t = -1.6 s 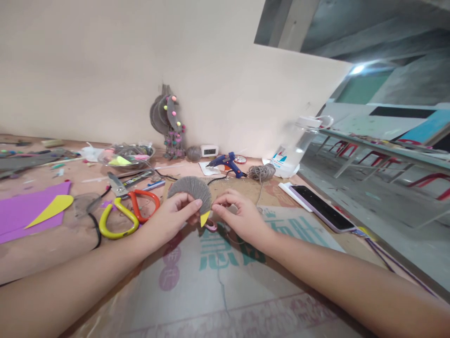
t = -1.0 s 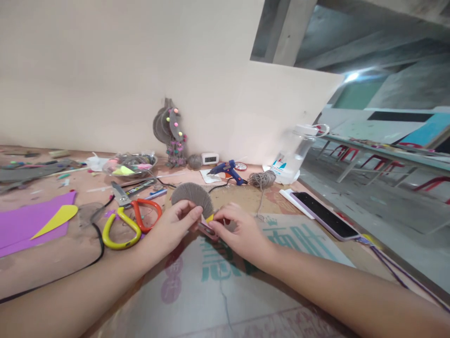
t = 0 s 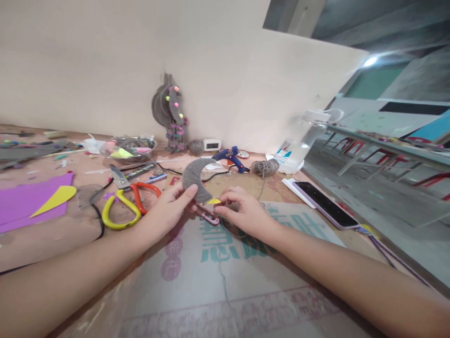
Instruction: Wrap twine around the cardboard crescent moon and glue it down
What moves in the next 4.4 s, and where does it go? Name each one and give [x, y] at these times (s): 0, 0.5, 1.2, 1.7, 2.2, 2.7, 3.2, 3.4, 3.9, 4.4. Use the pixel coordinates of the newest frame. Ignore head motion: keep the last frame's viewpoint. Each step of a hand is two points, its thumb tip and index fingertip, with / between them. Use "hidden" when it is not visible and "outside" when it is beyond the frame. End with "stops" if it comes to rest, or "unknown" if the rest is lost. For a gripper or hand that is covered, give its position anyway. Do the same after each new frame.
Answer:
blue hot glue gun: [229, 156] [229, 156] [228, 156] [243, 150] [253, 195] [247, 204] [244, 206] [244, 206] [246, 205] [248, 202]
gray twine strand: [217, 208] [207, 236] stops
right hand: [214, 208]/[217, 207] [221, 228]/[221, 217] [229, 163]/[233, 158] [239, 160]/[240, 163] [244, 204]/[246, 207] [238, 214]/[247, 212] [235, 216]/[246, 214] [235, 218]/[245, 215] [236, 215]/[247, 213] [238, 212]/[248, 213]

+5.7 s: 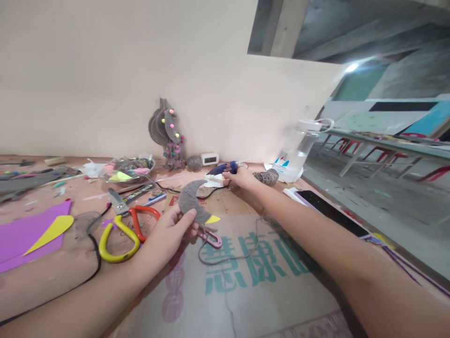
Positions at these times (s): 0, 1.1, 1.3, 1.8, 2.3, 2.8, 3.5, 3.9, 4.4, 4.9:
twine-wrapped crescent moon with yellow tip: [189, 198] [189, 196] [189, 196] [194, 200] [197, 204] [199, 206] stops
pink-handled thread snips: [210, 238] [199, 237] [200, 240] [208, 248] [209, 251] [211, 253] [215, 256] [216, 257] [214, 254] [213, 253]
gray twine strand: [211, 263] [207, 249] [210, 246] [218, 231] [226, 222] stops
left hand: [201, 210]/[196, 217] [198, 210]/[200, 204] [199, 212]/[201, 209] [211, 234]/[207, 222] [214, 234]/[205, 229] [215, 239]/[203, 232] [216, 246]/[205, 235] [215, 244]/[202, 238] [211, 242]/[202, 236] [212, 241]/[201, 235]
right hand: [223, 173]/[227, 174] [207, 250]/[201, 247] [211, 247]/[207, 249] [226, 236]/[215, 231] [233, 221]/[225, 215] [233, 222]/[229, 224] [229, 224]/[226, 226] [229, 226]/[227, 227] [236, 210]/[231, 207] [230, 227]/[223, 218]

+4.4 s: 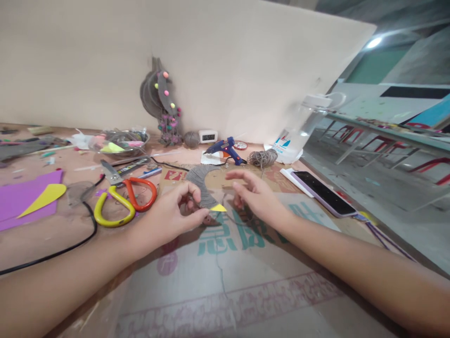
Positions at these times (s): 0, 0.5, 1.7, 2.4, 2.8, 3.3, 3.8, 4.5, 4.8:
gray twine strand: [224, 195] [223, 197] [221, 199] [212, 220] [215, 198] [213, 207] [214, 207] [216, 201] [214, 207]
left hand: [206, 210]/[197, 204] [207, 209]/[196, 203] [200, 192]/[198, 199] unknown
right hand: [233, 183]/[228, 180] [226, 197]/[219, 189] [224, 196]/[226, 201] [218, 222]/[219, 220] [219, 198]/[215, 199] [212, 207]/[211, 212] [213, 208]/[214, 212] [218, 199]/[218, 202] [214, 210]/[215, 207]

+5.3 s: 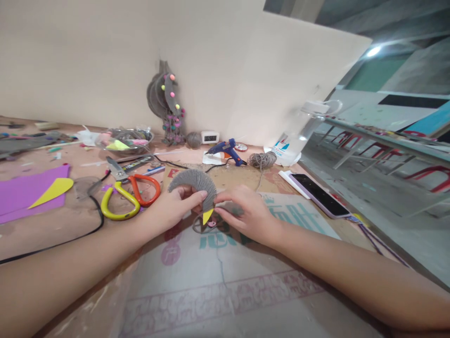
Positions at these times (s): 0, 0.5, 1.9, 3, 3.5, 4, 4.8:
twine-wrapped crescent moon with yellow tip: [197, 181] [198, 181] [193, 176] [192, 175] [190, 173] [186, 170] [184, 170]
blue hot glue gun: [226, 148] [226, 148] [226, 148] [225, 146] [240, 139] [248, 183] [234, 195]
pink-handled thread snips: [211, 223] [210, 224] [209, 218] [202, 213] stops
gray twine strand: [214, 207] [215, 207] [206, 227] stops
left hand: [207, 190]/[200, 209] [208, 193]/[202, 210] [205, 184]/[201, 197] [200, 180]/[195, 192] [198, 178]/[197, 189] [196, 177]/[197, 187] [194, 176]/[194, 188]
right hand: [218, 210]/[216, 204] [220, 209]/[215, 209] [227, 192]/[221, 193] [227, 155]/[231, 150] [235, 150]/[237, 156] [240, 195]/[239, 198] [227, 209]/[237, 207]

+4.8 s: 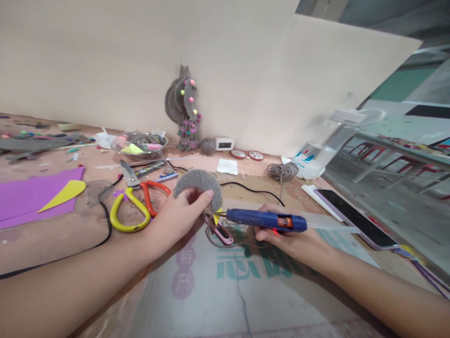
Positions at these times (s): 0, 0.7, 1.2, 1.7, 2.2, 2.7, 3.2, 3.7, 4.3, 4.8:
twine-wrapped crescent moon with yellow tip: [201, 181] [201, 181] [202, 182] [201, 181] [201, 182] [201, 181] [201, 181] [198, 178] [195, 177] [193, 172]
blue hot glue gun: [267, 221] [264, 222] [265, 223] [265, 222] [268, 220] [269, 218] [268, 212] [270, 147] [245, 156] [245, 157]
pink-handled thread snips: [221, 232] [221, 232] [222, 232] [221, 232] [222, 232] [222, 232] [222, 232] [220, 231] [218, 230] [212, 227]
left hand: [212, 189]/[210, 201] [213, 191]/[210, 205] [213, 191]/[209, 206] [212, 190]/[209, 205] [212, 191]/[209, 204] [212, 190]/[207, 206] [212, 190]/[206, 206] [209, 184]/[202, 201] [208, 182]/[205, 202] [202, 180]/[204, 197]
right hand: [251, 233]/[261, 229] [250, 232]/[259, 232] [250, 234]/[259, 233] [250, 233]/[258, 233] [252, 228]/[263, 229] [253, 225]/[265, 227] [255, 218]/[260, 219] [264, 157]/[259, 160] [246, 165]/[250, 160] [230, 250]/[224, 242]

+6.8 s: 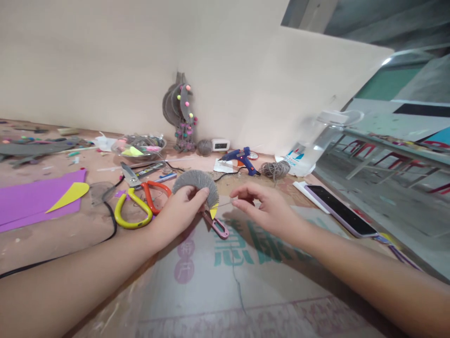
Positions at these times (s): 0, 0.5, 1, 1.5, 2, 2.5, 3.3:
twine-wrapped crescent moon with yellow tip: [198, 180] [205, 185] [205, 185] [205, 184] [206, 187] [210, 189] [215, 186]
pink-handled thread snips: [218, 226] [221, 228] [223, 228] [223, 230] [223, 232] [226, 234] [227, 233]
gray twine strand: [228, 202] [230, 205] [229, 210] [232, 209] [229, 215] [231, 207] [235, 203]
left hand: [209, 187]/[204, 204] [215, 195]/[208, 212] [216, 194]/[207, 211] [215, 194]/[209, 211] [217, 198]/[211, 214] [221, 201]/[214, 218] [225, 210]/[215, 224]
right hand: [235, 199]/[231, 198] [233, 203]/[232, 205] [234, 206]/[230, 210] [232, 211]/[234, 203] [228, 214]/[227, 217] [230, 209]/[227, 215] [232, 203]/[233, 212]

